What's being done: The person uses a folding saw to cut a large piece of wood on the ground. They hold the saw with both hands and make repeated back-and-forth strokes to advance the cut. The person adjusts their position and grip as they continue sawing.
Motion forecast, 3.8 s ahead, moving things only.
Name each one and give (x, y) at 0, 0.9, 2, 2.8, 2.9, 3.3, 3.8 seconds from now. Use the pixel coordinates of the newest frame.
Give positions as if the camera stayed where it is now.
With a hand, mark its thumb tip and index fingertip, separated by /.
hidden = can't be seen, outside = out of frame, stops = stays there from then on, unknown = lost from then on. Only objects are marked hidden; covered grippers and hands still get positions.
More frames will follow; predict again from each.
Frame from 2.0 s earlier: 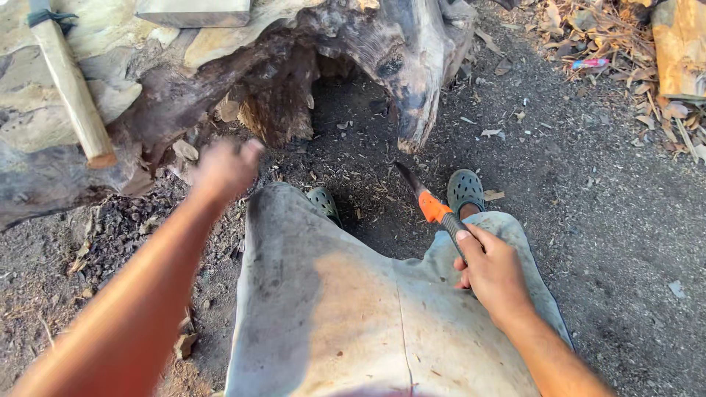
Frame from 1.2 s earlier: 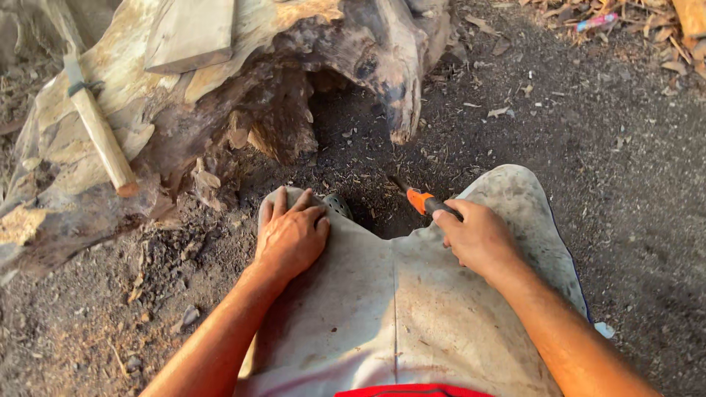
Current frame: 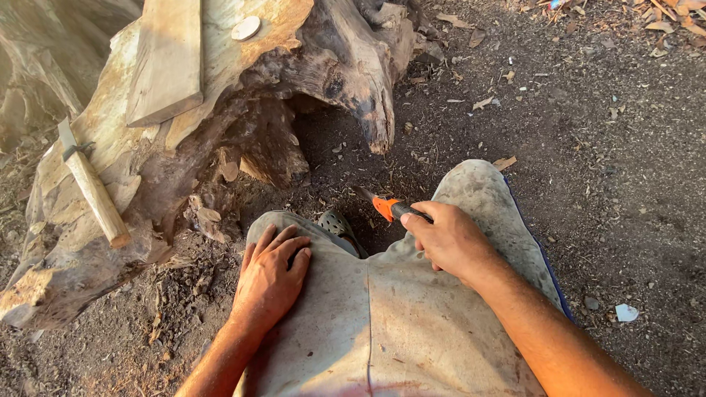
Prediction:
orange and black folding saw: (386, 207) (390, 206) (389, 205) (368, 143) (368, 148) (372, 155) (390, 152)
left hand: (305, 254)/(306, 242) (312, 256)/(313, 241) (308, 250)/(311, 244) (198, 202)/(196, 202) (225, 208)/(228, 214) (275, 208)/(279, 214) unknown
right hand: (405, 221)/(409, 211) (412, 216)/(413, 207) (408, 218)/(414, 210) (391, 166)/(394, 190) (387, 171)/(393, 193) (387, 181)/(395, 199) (403, 180)/(409, 201)

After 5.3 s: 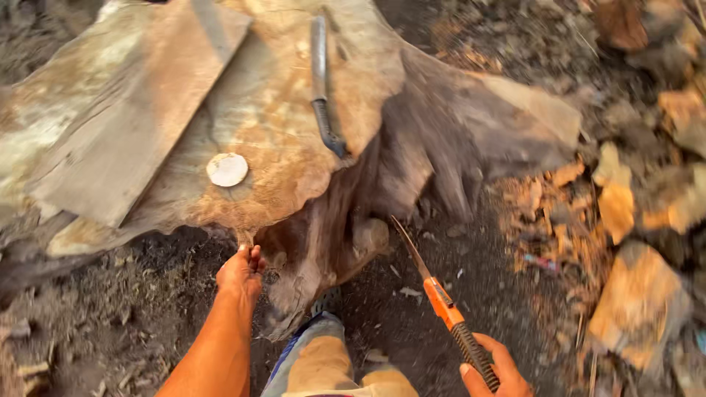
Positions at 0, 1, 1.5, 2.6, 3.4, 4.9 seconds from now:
orange and black folding saw: (442, 303) (272, 244) (260, 279) (273, 274) (230, 280) (281, 276)
left hand: (243, 246)/(248, 247) outside (366, 391)/(373, 384) (283, 259)/(305, 245) (249, 264)/(281, 246) (284, 268)/(307, 256)
right hand: (457, 369)/(470, 344) (308, 234)/(285, 223) (294, 271)/(270, 259) (320, 287)/(288, 264) (268, 278)/(249, 273) (310, 281)/(282, 275)

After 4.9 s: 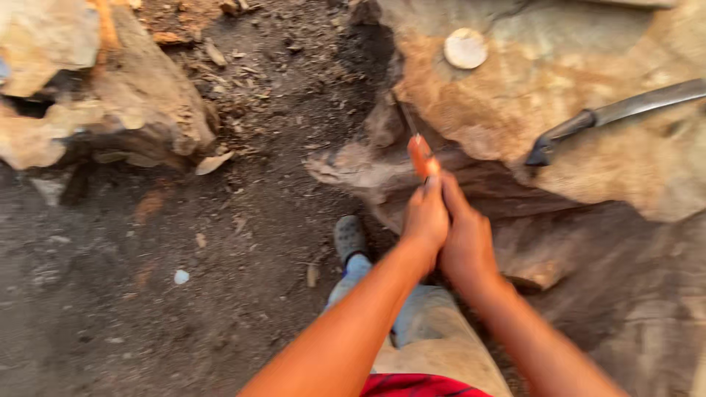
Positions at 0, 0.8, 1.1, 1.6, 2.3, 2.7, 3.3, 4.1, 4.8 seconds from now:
orange and black folding saw: (421, 157) (424, 174) (412, 140) (419, 163) (404, 118) (386, 126) (440, 135) (412, 111) (412, 115)
left hand: (428, 158)/(438, 180) (429, 167)/(437, 176) (422, 149)/(434, 169) (427, 164)/(434, 177) (418, 133)/(430, 158) (401, 137)/(415, 155) (454, 146)/(459, 158) (429, 117)/(448, 140) (428, 120)/(435, 138)
right hand: (435, 184)/(431, 153) (432, 210)/(437, 175) (432, 175)/(427, 157) (436, 190)/(432, 166) (419, 159)/(417, 137) (412, 172)/(412, 140) (477, 172)/(472, 140) (455, 151)/(441, 115) (455, 159)/(443, 121)

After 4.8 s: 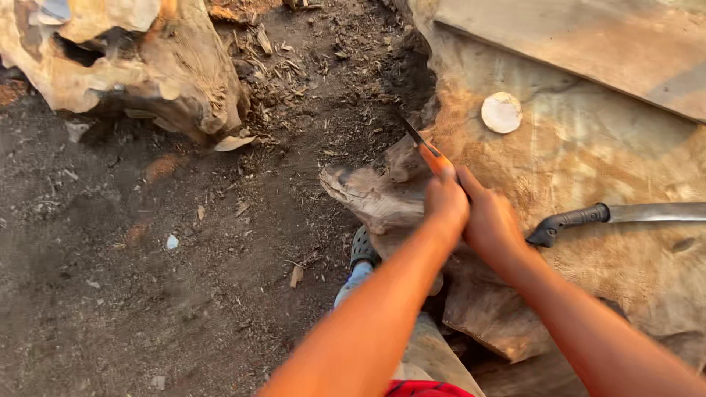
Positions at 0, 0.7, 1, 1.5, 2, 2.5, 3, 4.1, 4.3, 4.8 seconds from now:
orange and black folding saw: (435, 161) (449, 196) (446, 186) (442, 237) (454, 208) (428, 181) (423, 192) (423, 189) (425, 175) (421, 193)
left hand: (449, 170)/(452, 187) (457, 194)/(462, 206) (458, 189)/(463, 201) (448, 241)/(453, 250) (467, 224)/(463, 246) (439, 202)/(437, 229) (436, 208)/(432, 231) (432, 192)/(433, 227) (435, 194)/(433, 231) (431, 201)/(430, 230)
right hand: (464, 218)/(463, 178) (466, 231)/(472, 197) (466, 223)/(470, 194) (456, 281)/(464, 246) (468, 260)/(469, 227) (435, 223)/(442, 200) (418, 220)/(430, 204) (415, 217)/(431, 200) (417, 215)/(430, 194) (412, 225)/(423, 203)

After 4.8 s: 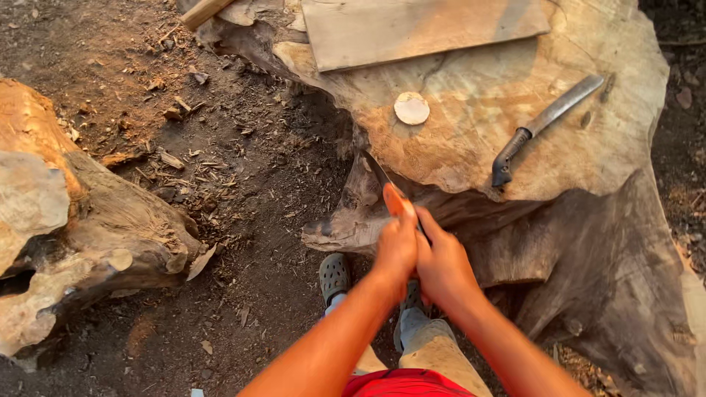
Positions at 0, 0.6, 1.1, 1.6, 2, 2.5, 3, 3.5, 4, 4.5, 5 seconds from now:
orange and black folding saw: (397, 203) (390, 190) (400, 214) (396, 199) (385, 186) (386, 193) (377, 191) (388, 237) (393, 236) (417, 244) (378, 240)
left hand: (407, 204)/(420, 225) (405, 201)/(420, 225) (408, 209)/(423, 226) (405, 206)/(421, 225) (398, 195)/(416, 211) (389, 222)/(412, 236) (329, 329)/(333, 343) (322, 356)/(329, 369) (330, 382)/(336, 392) outside outside
right hand: (411, 231)/(406, 209) (409, 225)/(407, 201) (413, 234)/(412, 203) (411, 230)/(410, 203) (402, 223)/(402, 200) (407, 233)/(404, 206) (397, 214)/(394, 196) (405, 257)/(403, 242) (414, 260)/(408, 240) (452, 274)/(440, 257) (400, 266)/(403, 268)

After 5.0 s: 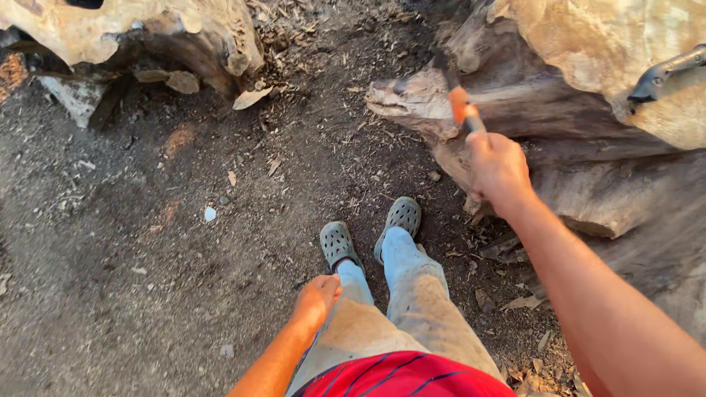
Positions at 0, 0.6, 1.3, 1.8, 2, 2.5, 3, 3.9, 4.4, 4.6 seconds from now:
orange and black folding saw: (461, 106) (460, 126) (473, 137) (461, 116) (452, 98) (471, 135) (454, 95) (451, 84) (474, 131) (468, 123)
left hand: (337, 274)/(340, 285) (478, 145)/(492, 163) (468, 135)/(480, 142) (462, 119)/(480, 136) (455, 106)/(470, 125) (468, 122)/(477, 133) (459, 107)/(467, 119) (458, 96)/(471, 115) (474, 131)/(488, 146) (480, 157)/(492, 165)
right hand: (470, 143)/(470, 151) (478, 186)/(478, 152) (496, 172)/(479, 141) (484, 156)/(474, 130) (477, 143)/(466, 117) (496, 167)/(478, 135) (485, 146)/(472, 118) (481, 135)/(471, 112) (499, 177)/(488, 140) (501, 183)/(487, 144)

